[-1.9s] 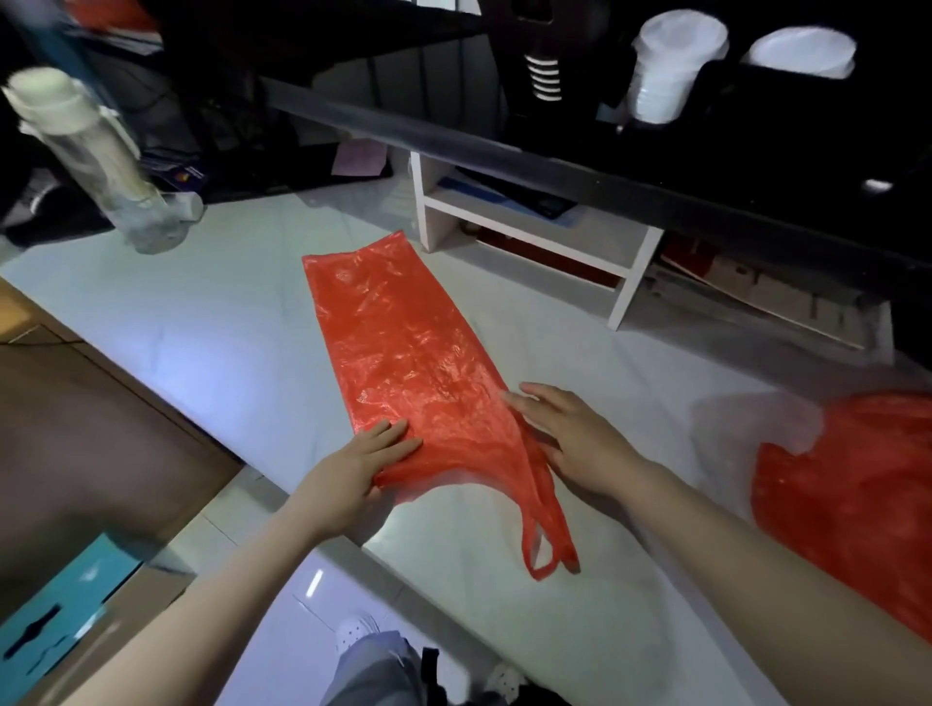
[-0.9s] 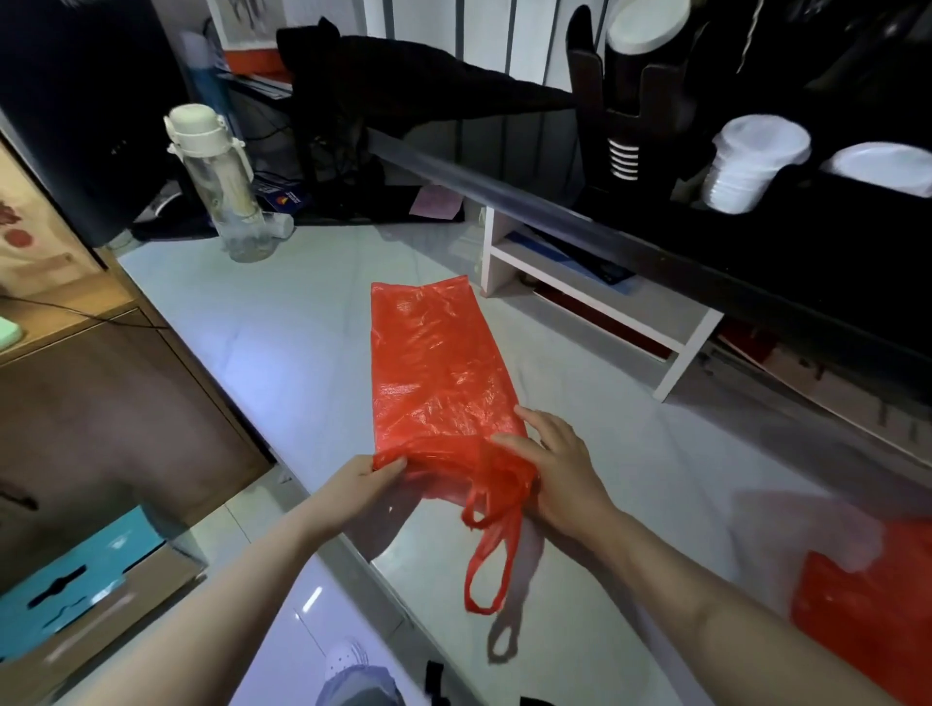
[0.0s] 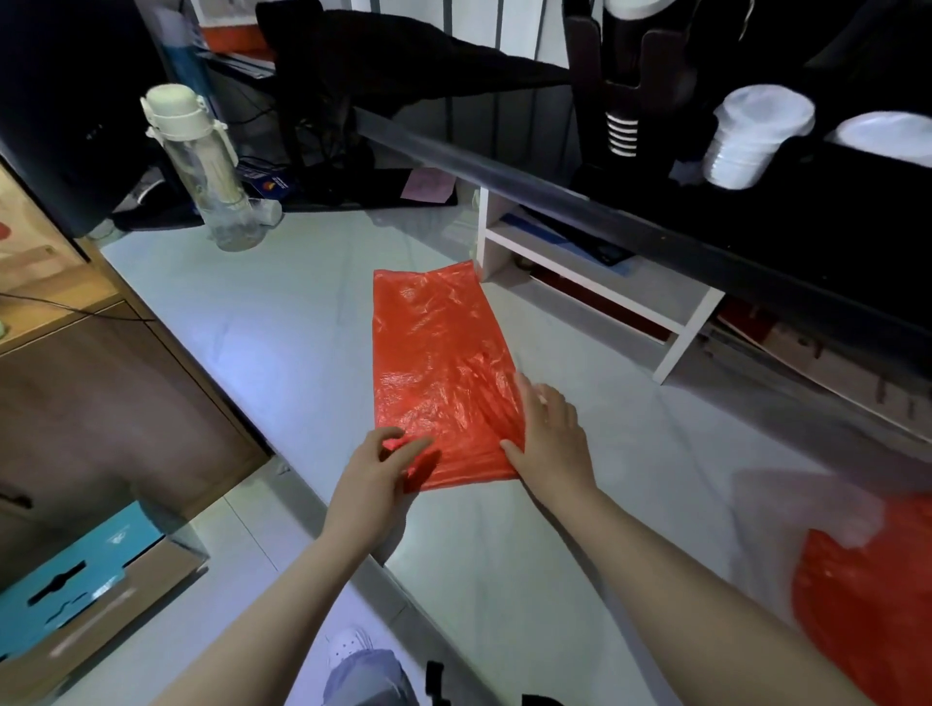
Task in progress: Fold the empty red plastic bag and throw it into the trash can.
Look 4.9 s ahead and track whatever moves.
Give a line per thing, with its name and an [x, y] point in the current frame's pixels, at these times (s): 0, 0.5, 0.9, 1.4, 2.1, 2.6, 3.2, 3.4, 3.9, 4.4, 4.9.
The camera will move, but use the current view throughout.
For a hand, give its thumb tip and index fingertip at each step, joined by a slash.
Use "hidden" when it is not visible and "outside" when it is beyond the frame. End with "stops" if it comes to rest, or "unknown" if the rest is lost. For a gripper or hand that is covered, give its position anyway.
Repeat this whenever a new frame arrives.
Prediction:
red plastic bag: [444, 378] [442, 381] [452, 375] [447, 395] [431, 383] [422, 384] [414, 386] [421, 384] [438, 385] [450, 391] [451, 387]
left hand: [426, 468]/[427, 439] [414, 490]/[424, 456] [392, 462]/[403, 453] [390, 421]/[386, 431] [429, 464]/[444, 412] [413, 495]/[428, 414] [402, 487]/[418, 405] [381, 467]/[412, 409] [383, 412]/[382, 389] [411, 419]/[415, 391] [410, 400]/[412, 397]
right hand: [500, 440]/[519, 373] [502, 481]/[498, 411] [514, 426]/[508, 434] [514, 409]/[511, 413] [504, 414]/[521, 404] [454, 485]/[475, 409] [474, 488]/[467, 403] [500, 480]/[484, 433] [497, 408]/[515, 401] [469, 490]/[483, 420] [527, 395]/[533, 406]

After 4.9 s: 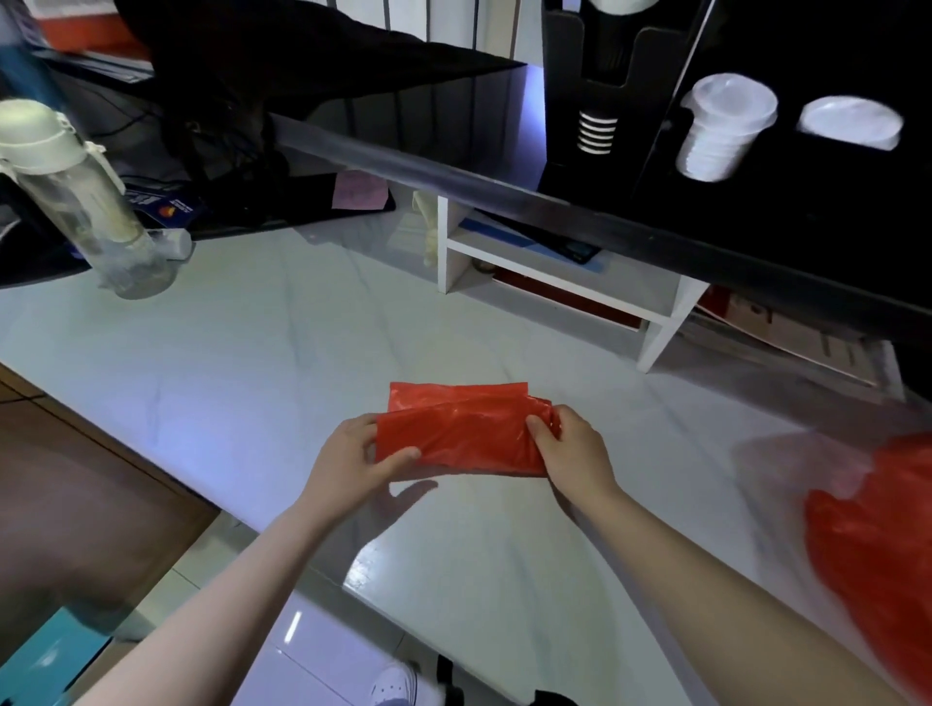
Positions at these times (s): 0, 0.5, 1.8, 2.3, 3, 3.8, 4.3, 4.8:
red plastic bag: [885, 546] [885, 546] [885, 546] [885, 546] [885, 546] [885, 546] outside outside
left hand: [420, 452]/[416, 443] [451, 437]/[473, 391] [470, 423]/[460, 385] [464, 422]/[456, 372] [467, 450]/[469, 392] [827, 476]/[848, 417] [843, 531]/[843, 471] [823, 523]/[855, 534]
right hand: [531, 413]/[536, 421] [511, 400]/[525, 391] [490, 404]/[490, 372] [477, 399]/[494, 356] [473, 433]/[478, 394] outside outside outside

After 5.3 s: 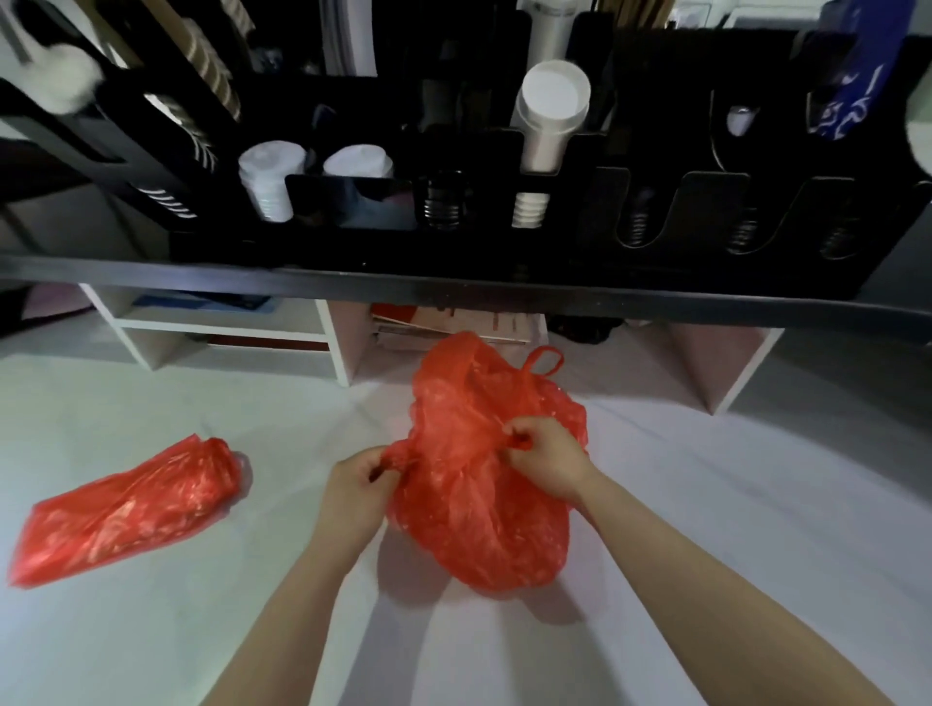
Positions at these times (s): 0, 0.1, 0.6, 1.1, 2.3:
red plastic bag: [484, 466] [462, 470] [408, 522] [421, 595] [440, 533]
left hand: [395, 470]/[417, 457] [363, 465]/[381, 464] [212, 516]/[236, 517] [259, 653]/[244, 622] [191, 633]/[212, 575]
right hand: [505, 455]/[496, 450] [504, 454]/[504, 456] [649, 462]/[637, 478] [819, 624]/[733, 589] [781, 634]/[785, 609]

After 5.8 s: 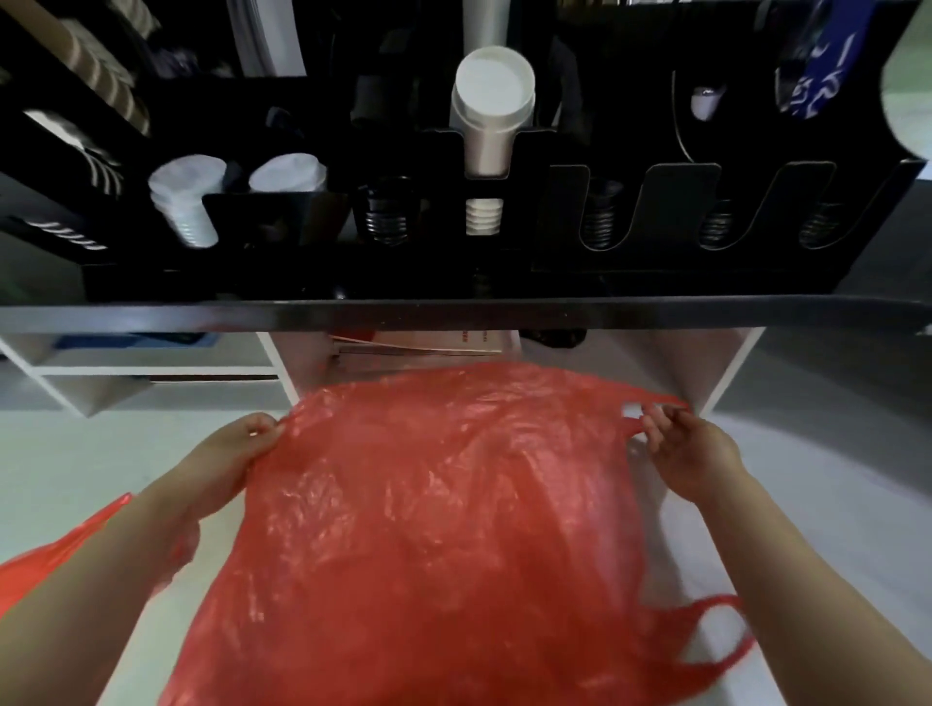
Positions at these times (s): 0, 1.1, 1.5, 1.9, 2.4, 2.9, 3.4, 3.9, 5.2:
red plastic bag: [444, 546] [455, 552] [468, 559] [469, 570] [465, 568] [462, 604] [465, 602] [453, 621] [441, 607]
left hand: [291, 431]/[283, 445] [342, 432]/[352, 397] [418, 446]/[397, 402] [413, 519]/[385, 436] [393, 503]/[380, 442] [401, 589]/[367, 507] [372, 643]/[348, 553] outside/[291, 612] outside/[276, 695]
right hand: [669, 415]/[659, 409] [640, 433]/[640, 404] [554, 409]/[555, 381] [514, 485]/[528, 427] [517, 480]/[536, 423] [486, 587]/[504, 500] [494, 636]/[509, 545] [632, 673]/[620, 641] outside

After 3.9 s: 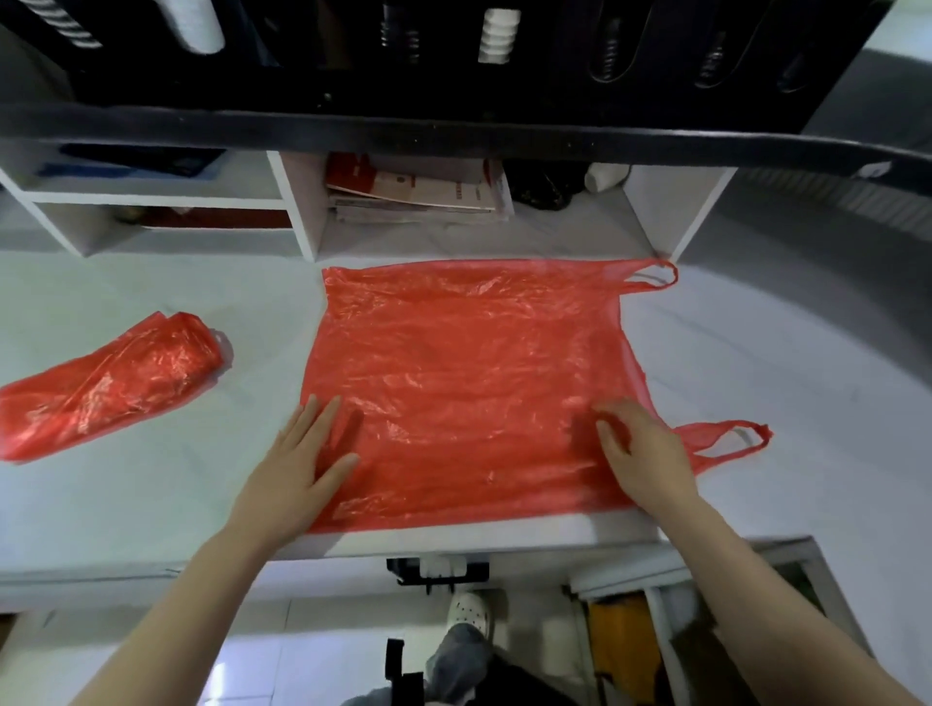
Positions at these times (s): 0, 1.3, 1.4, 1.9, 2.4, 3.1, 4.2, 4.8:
red plastic bag: [469, 393] [459, 383] [454, 386] [457, 393] [447, 398] [442, 394] [443, 348] [459, 322]
left hand: [356, 453]/[334, 391] [325, 491]/[328, 451] [318, 482]/[321, 465] [312, 513]/[318, 442] [280, 512]/[310, 463] [256, 462]/[276, 450] [220, 341]/[226, 375] [283, 347]/[271, 341]
right hand: [604, 424]/[595, 408] [715, 463]/[704, 454] [716, 470]/[704, 457] [753, 498]/[722, 469] [585, 489]/[589, 430] [582, 521]/[577, 469] [565, 387]/[572, 372] [582, 322]/[583, 318]

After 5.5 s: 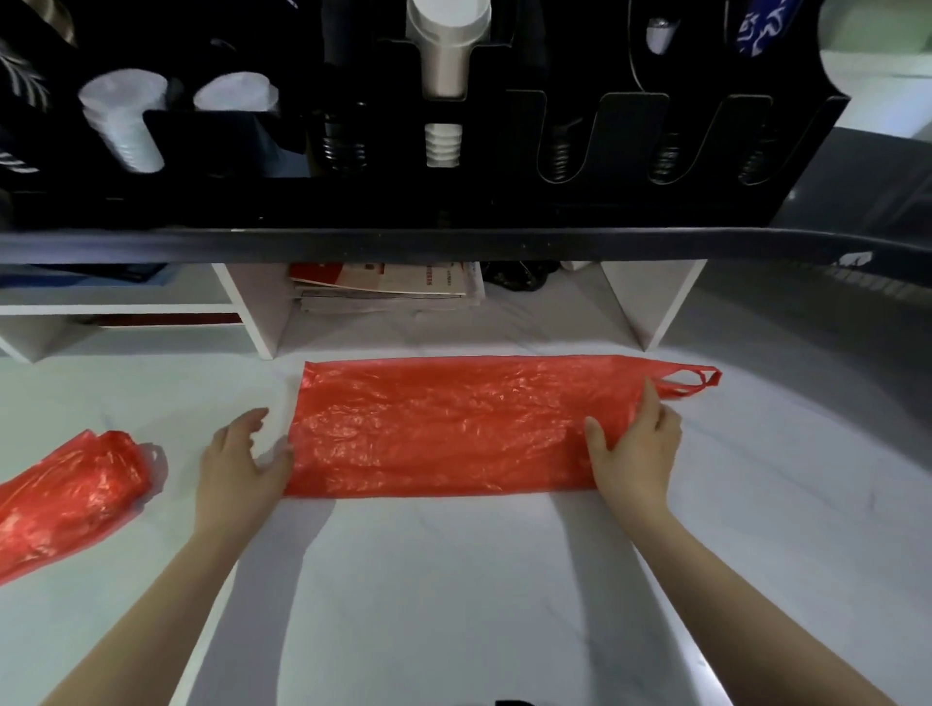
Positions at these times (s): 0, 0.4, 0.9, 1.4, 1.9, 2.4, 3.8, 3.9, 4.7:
red plastic bag: [463, 425] [461, 425] [448, 426] [465, 429] [456, 432] [432, 459] [398, 517] [381, 530] [378, 574]
left hand: [289, 447]/[265, 414] [410, 409]/[393, 355] [423, 419]/[402, 375] [419, 417]/[400, 376] [347, 419]/[323, 383] [309, 438]/[284, 390] outside/[401, 581] outside/[392, 608] outside/[394, 663]
right hand: [590, 417]/[649, 380] [505, 408]/[519, 361] [462, 418]/[472, 375] [559, 381]/[586, 354] [557, 379]/[588, 355] [547, 419]/[552, 396] [542, 570]/[524, 524] [537, 592]/[508, 542] [579, 670]/[531, 622]

